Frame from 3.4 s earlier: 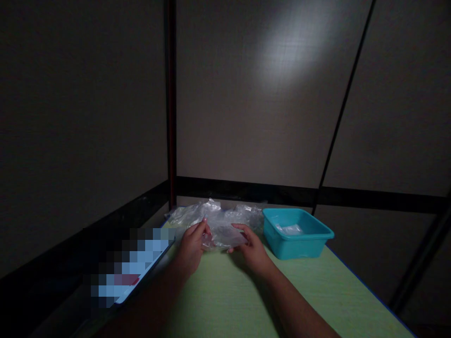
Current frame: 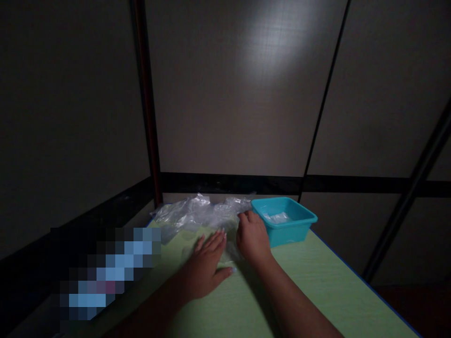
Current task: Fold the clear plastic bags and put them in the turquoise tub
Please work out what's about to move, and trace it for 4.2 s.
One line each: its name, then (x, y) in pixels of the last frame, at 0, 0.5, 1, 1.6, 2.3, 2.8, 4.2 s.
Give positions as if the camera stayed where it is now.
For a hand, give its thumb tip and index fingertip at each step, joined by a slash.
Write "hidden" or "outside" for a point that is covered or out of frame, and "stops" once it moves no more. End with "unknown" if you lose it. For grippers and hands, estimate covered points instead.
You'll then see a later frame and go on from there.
clear plastic bag: (224, 252) (221, 253) (215, 254) (220, 251) (220, 251) (219, 252) (227, 261)
left hand: (231, 270)/(230, 238) (227, 276)/(226, 247) (208, 252)/(200, 234) (222, 257)/(220, 237) (216, 255)/(216, 235) (215, 258)/(214, 237) (229, 284)/(238, 262)
right hand: (242, 226)/(238, 218) (220, 243)/(220, 229) (220, 245)/(221, 229) (222, 246)/(220, 230) (229, 244)/(231, 227) (229, 256)/(230, 232) (241, 248)/(245, 243)

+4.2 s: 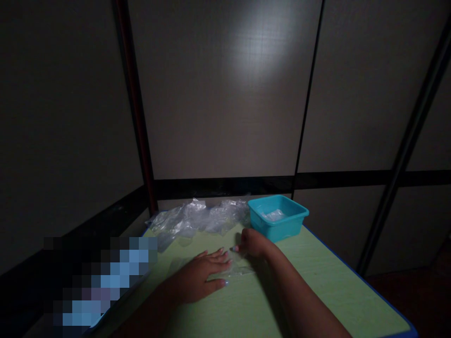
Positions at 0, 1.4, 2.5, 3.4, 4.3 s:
left hand: (226, 286)/(234, 264) (221, 275)/(230, 264) (228, 275)/(235, 253) (228, 275)/(236, 255) unknown
right hand: (238, 250)/(241, 245) (244, 262)/(238, 260) unknown

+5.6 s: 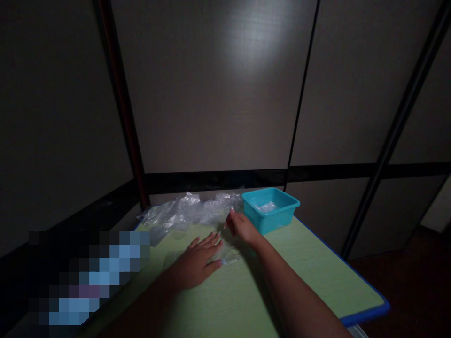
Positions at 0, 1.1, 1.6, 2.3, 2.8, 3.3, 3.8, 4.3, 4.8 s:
right hand: (231, 209)/(226, 228) (229, 214)/(227, 241) (236, 210)/(234, 238) (234, 212)/(235, 239) (233, 212)/(235, 239) (234, 212)/(237, 239) (233, 213)/(237, 240) (232, 213)/(236, 239) (234, 212)/(239, 233)

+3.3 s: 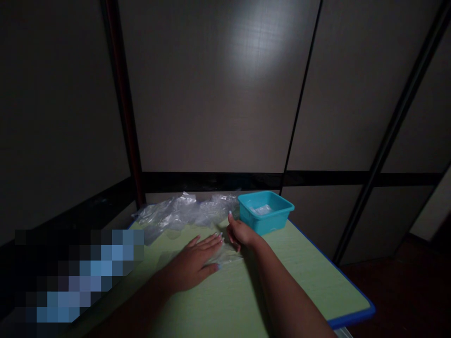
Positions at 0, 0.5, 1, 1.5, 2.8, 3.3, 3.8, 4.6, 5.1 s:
right hand: (230, 214)/(231, 241) (229, 215)/(231, 241) (228, 214)/(230, 241) (229, 213)/(234, 235) (234, 210)/(226, 233) (230, 213)/(226, 238) stops

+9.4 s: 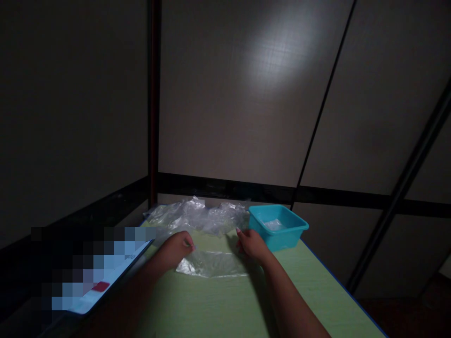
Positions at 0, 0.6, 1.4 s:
clear plastic bag: (213, 264) (212, 261) (202, 256)
left hand: (193, 246)/(192, 246) (196, 239)/(193, 241) (188, 234)/(189, 235)
right hand: (237, 229)/(238, 246) (240, 234)/(238, 232) (212, 266)/(220, 238)

